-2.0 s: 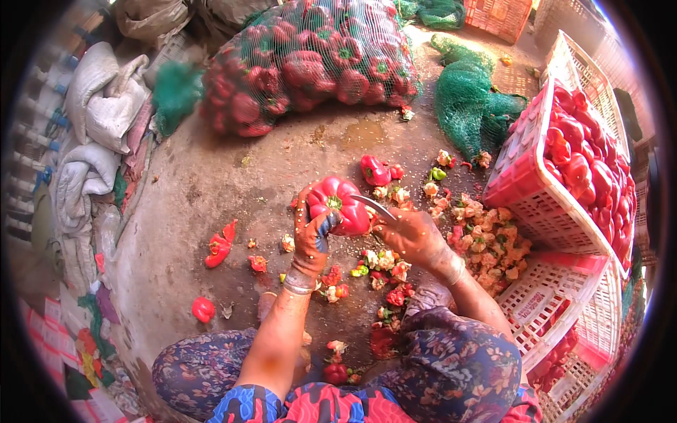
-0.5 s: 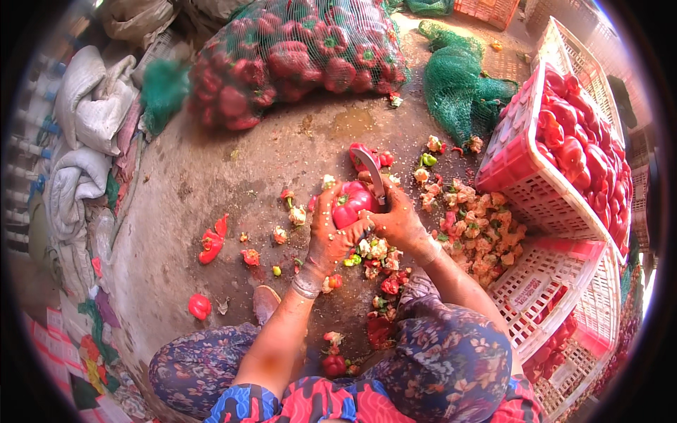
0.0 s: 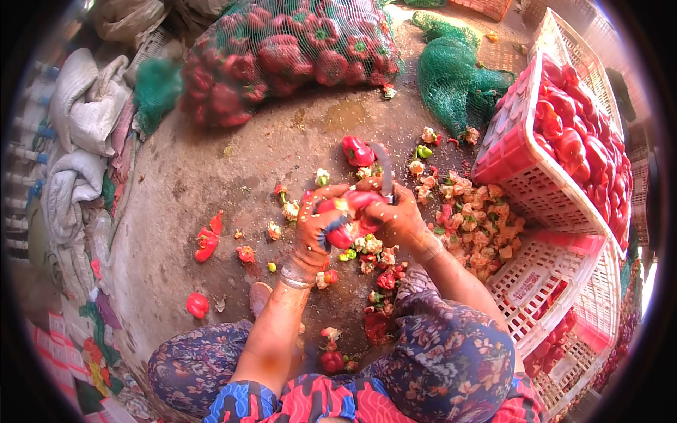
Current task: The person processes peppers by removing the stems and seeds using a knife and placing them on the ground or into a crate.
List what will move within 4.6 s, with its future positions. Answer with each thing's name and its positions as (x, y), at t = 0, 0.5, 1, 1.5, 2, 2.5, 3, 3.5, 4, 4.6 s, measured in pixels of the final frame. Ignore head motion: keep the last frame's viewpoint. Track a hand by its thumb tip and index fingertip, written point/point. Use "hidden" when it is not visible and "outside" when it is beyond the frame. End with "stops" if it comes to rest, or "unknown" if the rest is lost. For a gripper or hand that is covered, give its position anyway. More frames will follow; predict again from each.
curved knife: (385, 174) (350, 224) (566, 182) (345, 197) (354, 201) (387, 182) (371, 186) (353, 190) (342, 208) (361, 194)
red bell pepper: (351, 216) (338, 216) (318, 204) (338, 234) (348, 239) (360, 219) hidden hidden hidden hidden
red bell pepper: (197, 306) (197, 306) (197, 306) (197, 306) (197, 306) (197, 306) (191, 305) (197, 233) (282, 186) (318, 173)
left hand: (346, 210)/(347, 191) (310, 191)/(333, 185) (292, 183)/(327, 174) (331, 209)/(351, 200) (339, 212)/(361, 207) (329, 213)/(353, 182) (198, 270)/(184, 276) (230, 231)/(208, 222) (311, 202)/(303, 184) (293, 169)/(316, 158)
right hand: (371, 204)/(363, 187) (351, 234)/(341, 203) (523, 181)/(505, 154) (351, 225)/(348, 203) (359, 227)/(365, 211) (388, 199)/(384, 197) (503, 152)/(490, 148) (358, 207)/(353, 207) (337, 227)/(339, 223) (368, 208)/(369, 201)

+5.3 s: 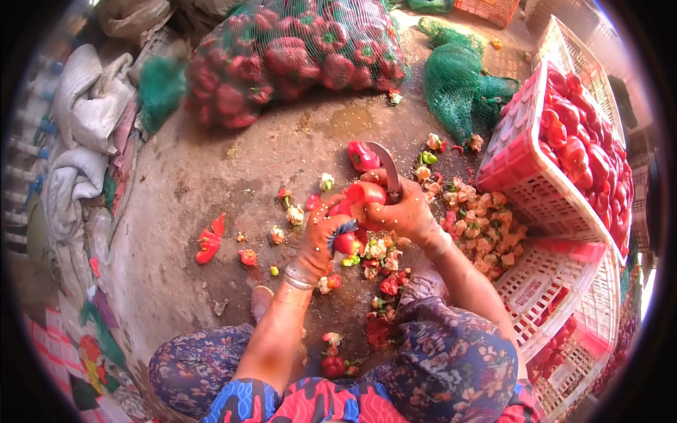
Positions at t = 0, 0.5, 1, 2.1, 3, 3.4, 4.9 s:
curved knife: (390, 173) (409, 188) (418, 176) (357, 198) (393, 186) (410, 181) (359, 206)
red bell pepper: (357, 211) (359, 221) (391, 200) (364, 219) (363, 245) (356, 213) hidden
split red pepper: (210, 241) (210, 241) (210, 241) (210, 241) (210, 241) (210, 241) (350, 226)
left hand: (351, 222)/(355, 205) (327, 220)/(350, 197) (365, 174)/(381, 150) (367, 207)/(367, 181) (342, 205)/(352, 204) (359, 211)/(360, 184) (329, 224)/(335, 215)
right hand: (369, 205)/(365, 178) (384, 195)/(379, 180) (397, 195)/(395, 185) (366, 232)/(375, 195) (387, 208)/(393, 202) (405, 197)/(401, 197) (358, 243)/(358, 237)

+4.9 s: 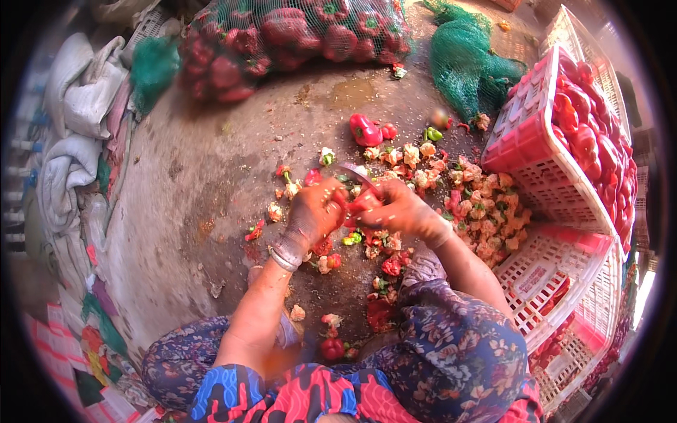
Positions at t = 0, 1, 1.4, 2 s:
curved knife: (363, 181) (410, 162) (424, 156) (420, 155)
split red pepper: (351, 203) (423, 146) hidden hidden
glossy red bell pepper: (365, 130) (354, 132) (351, 132) (377, 157)
left hand: (330, 200)/(336, 191) (411, 154)/(410, 120) (346, 131)/(329, 129) (369, 161)/(369, 154)
right hand: (361, 220)/(362, 214) (355, 240)/(353, 229) (413, 170)/(410, 170) (412, 173)/(408, 169)

